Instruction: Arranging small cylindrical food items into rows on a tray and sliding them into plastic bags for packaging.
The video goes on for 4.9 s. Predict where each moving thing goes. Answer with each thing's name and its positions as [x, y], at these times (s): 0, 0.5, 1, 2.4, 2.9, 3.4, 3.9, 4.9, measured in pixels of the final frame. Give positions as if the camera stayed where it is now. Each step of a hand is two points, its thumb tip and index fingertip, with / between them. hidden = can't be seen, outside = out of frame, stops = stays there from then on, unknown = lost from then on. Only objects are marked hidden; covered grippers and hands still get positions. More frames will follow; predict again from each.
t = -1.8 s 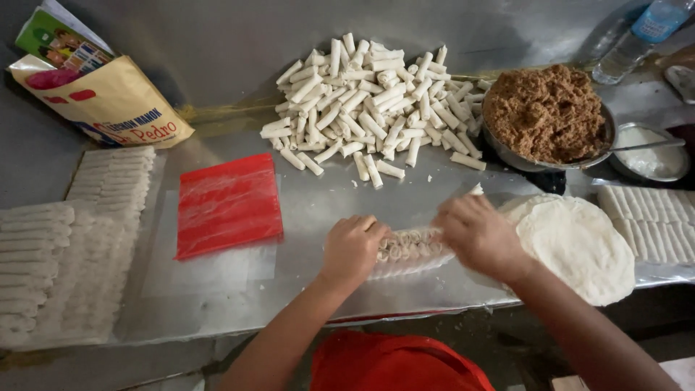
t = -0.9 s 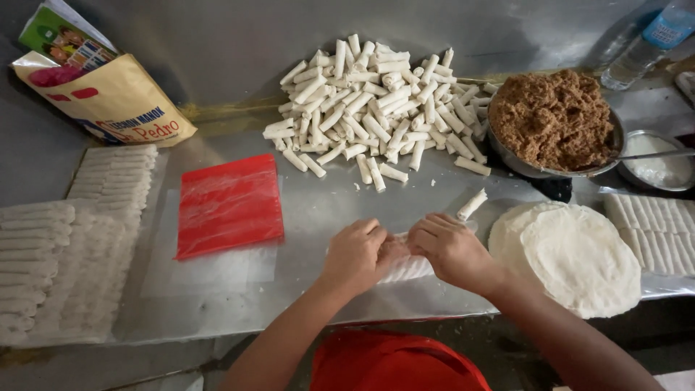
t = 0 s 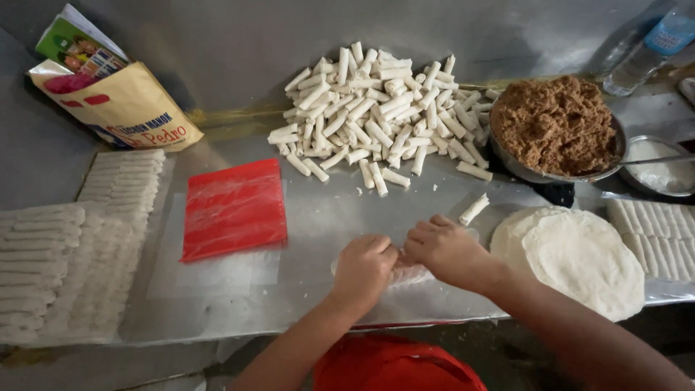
clear plastic bag of spring rolls: [406, 273] [399, 269] [403, 252] [412, 265] [395, 250] [395, 250] [393, 248] [374, 242]
left hand: [391, 260]/[385, 263] [389, 255]/[382, 263] [389, 246]/[386, 258] [410, 321]/[403, 273] [387, 314]/[384, 322] [361, 301]/[352, 298] [354, 308]/[353, 312] [340, 307]/[338, 313]
right hand: [408, 251]/[414, 252] [400, 254]/[410, 264] [418, 243]/[424, 257] [454, 268]/[448, 282] [403, 312]/[386, 320] [393, 328]/[375, 312] [366, 289]/[363, 261] [345, 287]/[334, 265]

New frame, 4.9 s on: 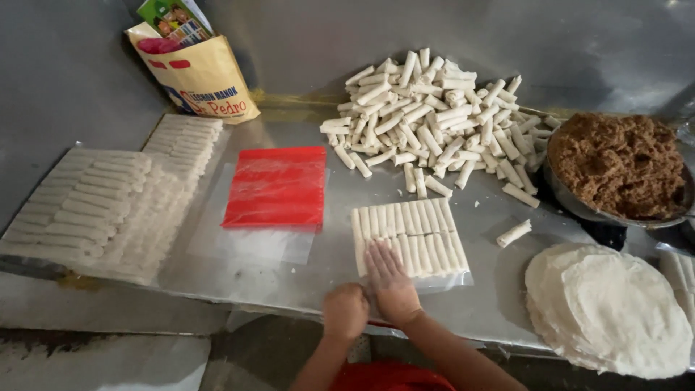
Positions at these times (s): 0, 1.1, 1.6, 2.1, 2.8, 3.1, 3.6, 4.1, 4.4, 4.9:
clear plastic bag of spring rolls: [409, 241] [405, 241] [409, 236] [412, 234] [412, 231] [415, 232] [414, 233] [435, 226] [435, 263] [414, 267]
left hand: [361, 299]/[358, 304] [429, 284]/[419, 227] [437, 286]/[418, 222] [459, 279]/[431, 217] [466, 273]/[438, 215] [453, 283]/[444, 241] [361, 286]/[371, 272] [359, 233]/[360, 240] [371, 248]/[376, 227] [391, 264]/[373, 268]
right hand: [372, 279]/[366, 255] [462, 280]/[462, 279] [466, 280]/[469, 284] [467, 282]/[467, 285] [468, 278]/[469, 283] [462, 295]/[470, 301] [467, 292]/[461, 279] [506, 235]/[504, 238] [518, 253]/[513, 259] [449, 280]/[442, 249]

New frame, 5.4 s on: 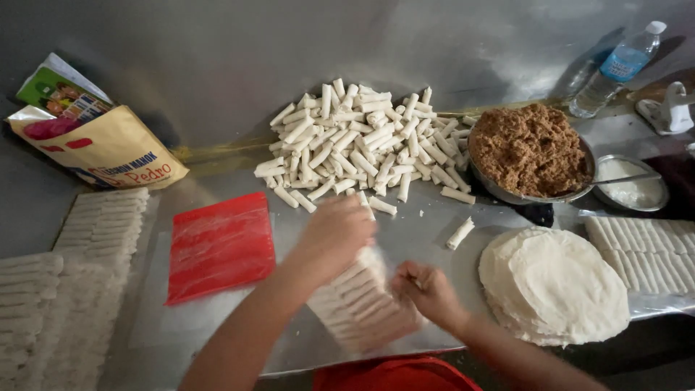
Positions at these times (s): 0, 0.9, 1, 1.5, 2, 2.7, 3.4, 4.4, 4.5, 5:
clear plastic bag of spring rolls: [358, 293] [377, 267] [378, 271] [375, 279] [371, 277] [369, 273] [365, 270] [362, 268] stops
left hand: [367, 239]/[364, 240] [389, 355]/[381, 341] [397, 355]/[372, 330] [367, 346]/[363, 351] [362, 336]/[338, 313] [364, 322]/[347, 297] [382, 304]/[351, 280] stops
right hand: [398, 280]/[399, 290] [405, 304]/[406, 329] [395, 313]/[393, 326] [402, 349]/[372, 323] [399, 351]/[375, 322] [401, 340]/[387, 309] [410, 342]/[397, 307] [402, 339]/[396, 306] [411, 334]/[408, 300] [417, 328]/[404, 294]

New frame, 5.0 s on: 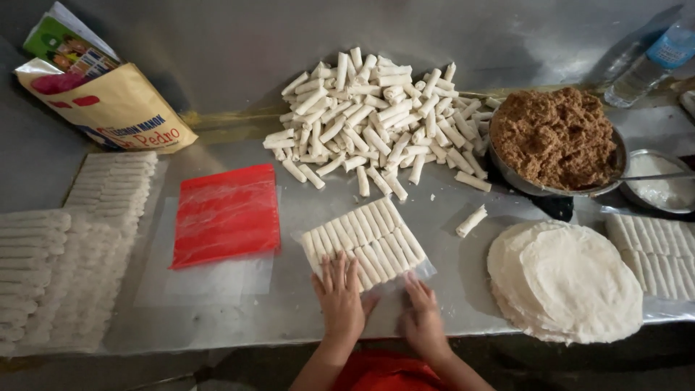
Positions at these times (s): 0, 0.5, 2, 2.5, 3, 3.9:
clear plastic bag of spring rolls: [364, 247] [360, 252] [363, 251] [362, 254] [363, 240] [360, 271]
left hand: [382, 292]/[354, 258] [367, 327]/[326, 291] [358, 341]/[338, 309] [330, 329]/[335, 323] [282, 251]/[291, 250] [346, 281]/[335, 265]
right hand: [416, 313]/[406, 279] [437, 274]/[407, 248] [417, 293]/[407, 263] [439, 282]/[423, 271] [445, 217]/[437, 219] [385, 251]/[387, 263]

